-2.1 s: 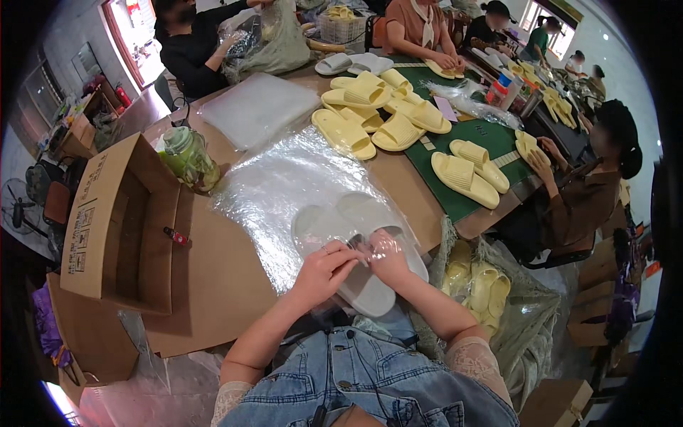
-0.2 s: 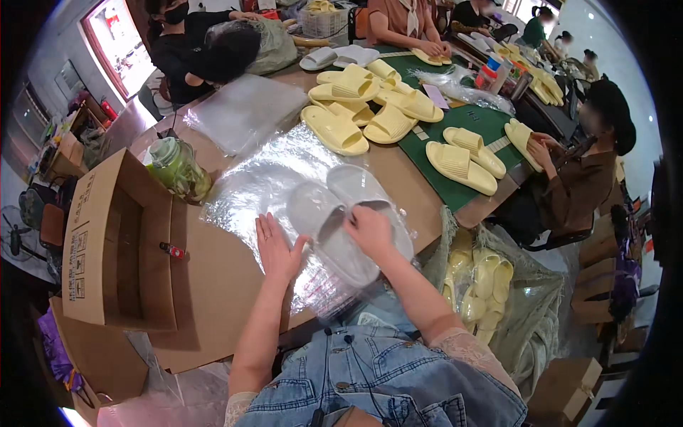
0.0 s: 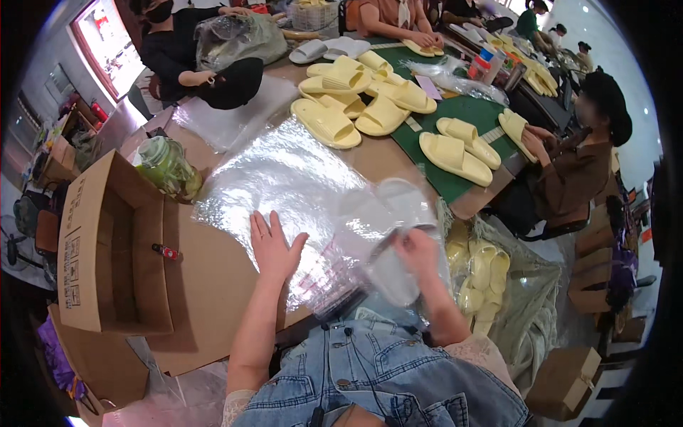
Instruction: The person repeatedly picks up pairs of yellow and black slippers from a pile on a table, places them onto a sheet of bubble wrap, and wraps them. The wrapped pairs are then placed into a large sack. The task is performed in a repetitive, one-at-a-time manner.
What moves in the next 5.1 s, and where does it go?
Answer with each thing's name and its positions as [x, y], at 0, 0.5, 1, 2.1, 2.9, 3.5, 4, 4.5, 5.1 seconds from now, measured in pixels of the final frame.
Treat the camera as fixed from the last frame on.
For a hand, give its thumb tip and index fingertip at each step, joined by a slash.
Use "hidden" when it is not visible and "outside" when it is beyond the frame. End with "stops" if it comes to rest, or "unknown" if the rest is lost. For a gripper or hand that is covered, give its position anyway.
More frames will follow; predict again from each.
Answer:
pair of grey slippers: [386, 235] [485, 278] [458, 259] hidden hidden hidden hidden hidden hidden
pair of yellow slippers: [460, 152] [460, 152] [460, 152] [447, 152] [363, 222] [412, 219] [429, 231] [394, 259] [375, 255]
clear plastic bag: [384, 241] [483, 284] [456, 264] hidden hidden hidden hidden hidden hidden
left hand: [304, 237]/[270, 213] [298, 250]/[276, 217] [297, 258]/[280, 222] [304, 265]/[290, 229] [304, 261]/[293, 228] [303, 263]/[293, 231] [333, 252]/[321, 229] [314, 233]/[315, 219] [341, 256]/[347, 231]
right hand: [396, 239]/[406, 243] [491, 280]/[493, 288] [444, 251]/[450, 253] [449, 156]/[457, 152] [375, 228]/[382, 223] [418, 226]/[422, 227] [433, 243]/[436, 229] [406, 269]/[402, 252] [365, 264]/[376, 258]

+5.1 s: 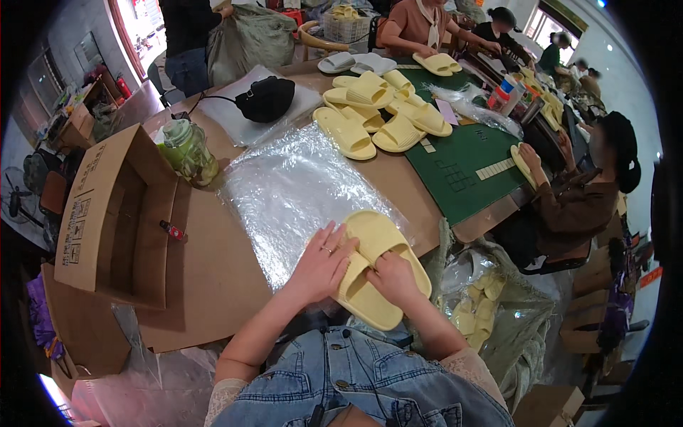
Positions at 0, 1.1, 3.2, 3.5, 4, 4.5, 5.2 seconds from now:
pair of yellow slippers: [376, 265] [331, 215] [471, 300] [474, 296] [467, 294] stops
pair of yellow slippers: [523, 165] [523, 165] [523, 165] [523, 165] [477, 191] [449, 202] [424, 252]
clear plastic bag: [309, 213] [319, 220] [466, 305] stops
left hand: [344, 260]/[353, 237] [307, 234]/[295, 203] [302, 251]/[289, 217] [302, 251]/[289, 217] [307, 250]/[291, 219] [310, 248]/[294, 219] [324, 263]/[324, 240]
right hand: [365, 272]/[376, 268] [380, 292]/[370, 288] [461, 306]/[465, 312] [464, 299]/[468, 304] [492, 218]/[502, 206] [456, 200]/[463, 204] [441, 256]/[443, 243]

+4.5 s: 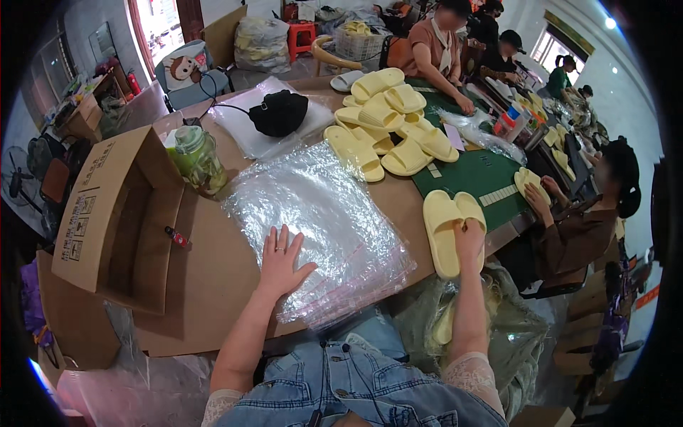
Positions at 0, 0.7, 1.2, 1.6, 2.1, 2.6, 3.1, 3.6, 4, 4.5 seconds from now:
pair of yellow slippers: [454, 227] [430, 277] [376, 309] [374, 306] [355, 265] [338, 228] [340, 235] [337, 231] [345, 232] [431, 278]
clear plastic bag: [318, 230] [318, 230] [315, 226] [313, 225] [319, 233] [322, 230] [330, 245] [329, 240] [331, 237] [416, 282]
left hand: [313, 266]/[300, 236] [327, 281]/[329, 259] [326, 265]/[327, 256] [340, 253]/[341, 248] [367, 288]/[374, 279] [362, 309]/[370, 292] [317, 261]/[301, 223] [318, 263]/[302, 224] [311, 260]/[296, 223] [306, 257]/[292, 226]
right hand: [459, 225]/[465, 229] [442, 280]/[445, 267] [391, 310]/[388, 296] [386, 307]/[394, 303] [358, 267]/[365, 264] [337, 236]/[346, 224] [406, 296]/[403, 298] [333, 234]/[351, 228] [340, 232]/[347, 230] [435, 287]/[441, 286]

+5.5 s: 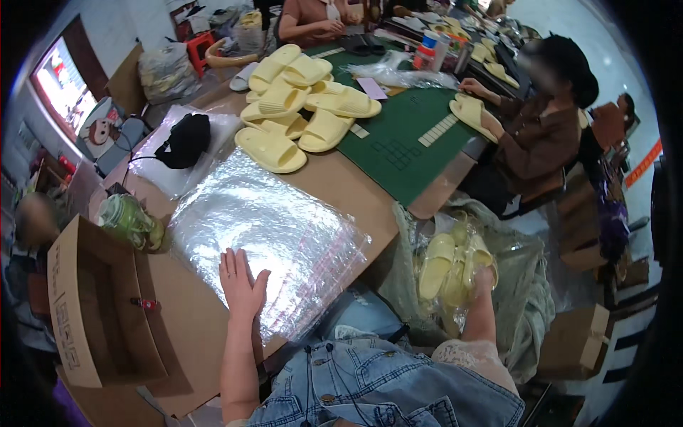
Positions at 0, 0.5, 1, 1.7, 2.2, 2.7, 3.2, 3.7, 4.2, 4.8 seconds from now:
pair of yellow slippers: [299, 141] [299, 141] [315, 137] [356, 159] [315, 172] [303, 227] [297, 233] [301, 227] [360, 230] [396, 245]
left hand: [268, 274]/[241, 251] [270, 272]/[243, 251] [273, 272]/[245, 251] [272, 271]/[245, 250] [271, 271]/[244, 250] [270, 272]/[244, 250] [270, 270]/[245, 249] [269, 271]/[246, 250] [279, 279]/[265, 254] [288, 282]/[277, 262]
right hand: [482, 270]/[485, 273] [422, 179]/[422, 170] [327, 133]/[338, 113] [392, 128]/[384, 130] [351, 163]/[346, 154] [299, 248]/[303, 236] [317, 230]/[317, 222] [308, 226]/[299, 220] [367, 228]/[360, 213] [397, 235]/[389, 221]

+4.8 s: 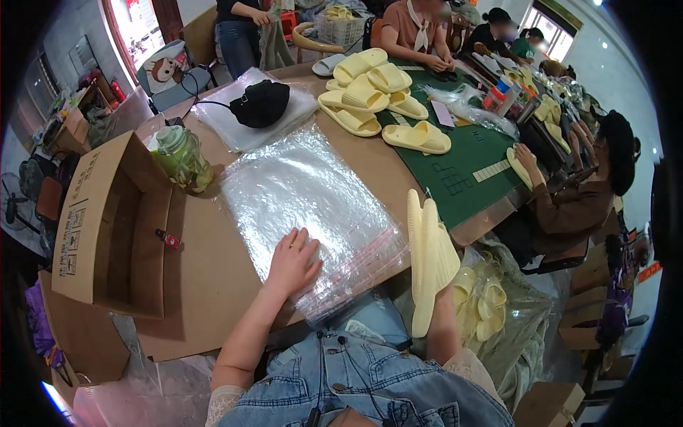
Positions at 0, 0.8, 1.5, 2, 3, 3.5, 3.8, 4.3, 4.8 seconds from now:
pair of yellow slippers: [430, 259] [379, 270] [323, 204] [326, 212] [325, 209] [365, 241] [444, 273] [458, 293] hidden
clear plastic bag: [312, 216] [312, 218] [313, 213] [307, 213] [319, 218] [368, 242] [451, 271] [464, 292] hidden
left hand: [320, 264]/[315, 242] [336, 259]/[344, 242] [346, 287]/[354, 267] [310, 248]/[294, 214] [301, 240]/[276, 211] [292, 235]/[273, 210] [282, 235]/[267, 212] stops
right hand: [434, 252]/[429, 237] [382, 274]/[385, 266] [317, 206]/[327, 197] [386, 269]/[386, 272] [324, 210]/[332, 207] [365, 246]/[372, 247] [447, 280]/[452, 281] [454, 293]/[458, 290] [407, 280]/[408, 279]

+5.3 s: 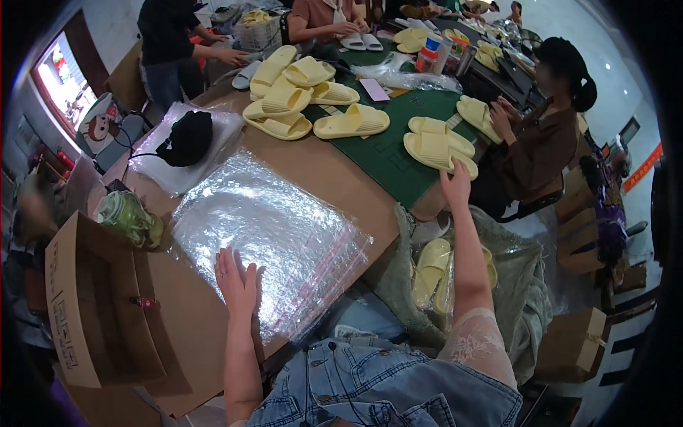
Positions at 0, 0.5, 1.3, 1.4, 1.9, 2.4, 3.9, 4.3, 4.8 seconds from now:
pair of yellow slippers: [440, 146] [394, 177] [354, 195] [350, 194] [392, 204] [372, 258] [277, 227] [275, 234] [281, 235]
left hand: [252, 267]/[229, 250] [253, 267]/[231, 250] [260, 266]/[234, 247] [265, 267]/[236, 247] [279, 278]/[257, 254] [280, 275]/[276, 262] [317, 305]/[320, 277] [275, 271]/[246, 240] [267, 266]/[242, 242]
right hand: [444, 168]/[451, 159] [373, 197]/[374, 191] [359, 195]/[372, 183] [353, 189]/[366, 183] [409, 204]/[411, 196] [393, 254]/[388, 242] [275, 229]/[283, 224] [288, 253]/[286, 227] [332, 256]/[337, 252]

